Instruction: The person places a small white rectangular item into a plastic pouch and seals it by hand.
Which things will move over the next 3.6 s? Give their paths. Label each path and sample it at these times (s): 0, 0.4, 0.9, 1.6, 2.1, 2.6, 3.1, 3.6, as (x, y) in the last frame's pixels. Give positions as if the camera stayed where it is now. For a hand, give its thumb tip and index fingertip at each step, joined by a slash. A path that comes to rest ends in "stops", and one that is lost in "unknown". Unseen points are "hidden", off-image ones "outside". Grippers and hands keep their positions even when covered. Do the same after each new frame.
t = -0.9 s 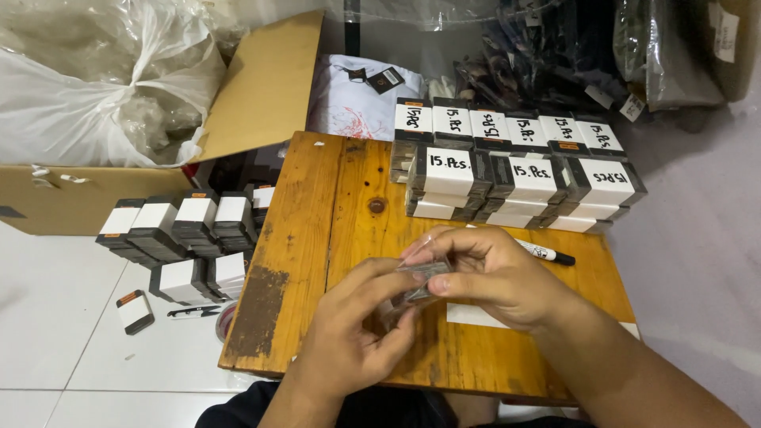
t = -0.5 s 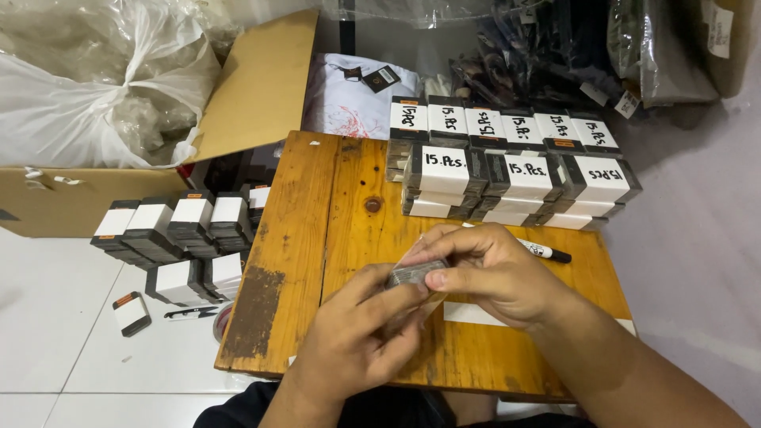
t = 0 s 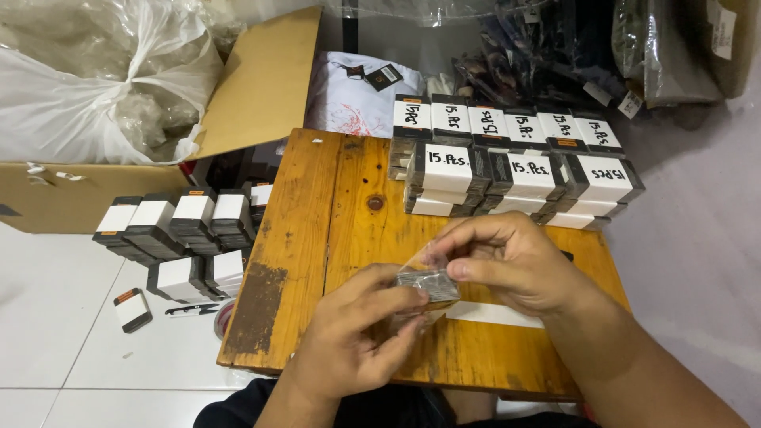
stack of tags in clear plastic pouch: (424, 291) (429, 294) (434, 295) (429, 288) (418, 276) (413, 268) (408, 262) (409, 262)
left hand: (421, 322)/(422, 297) (425, 322)/(436, 300) (430, 325)/(451, 298) (427, 320)/(439, 296) (414, 311)/(420, 281) (413, 305)/(419, 273) (415, 291)/(418, 264) (413, 290)/(415, 260)
right hand: (447, 271)/(431, 256) (441, 278)/(430, 261) (438, 272)/(440, 270) (446, 298)/(431, 269) (455, 284)/(452, 251) (438, 280)/(432, 243) (429, 258)/(428, 246) (430, 268)/(426, 245)

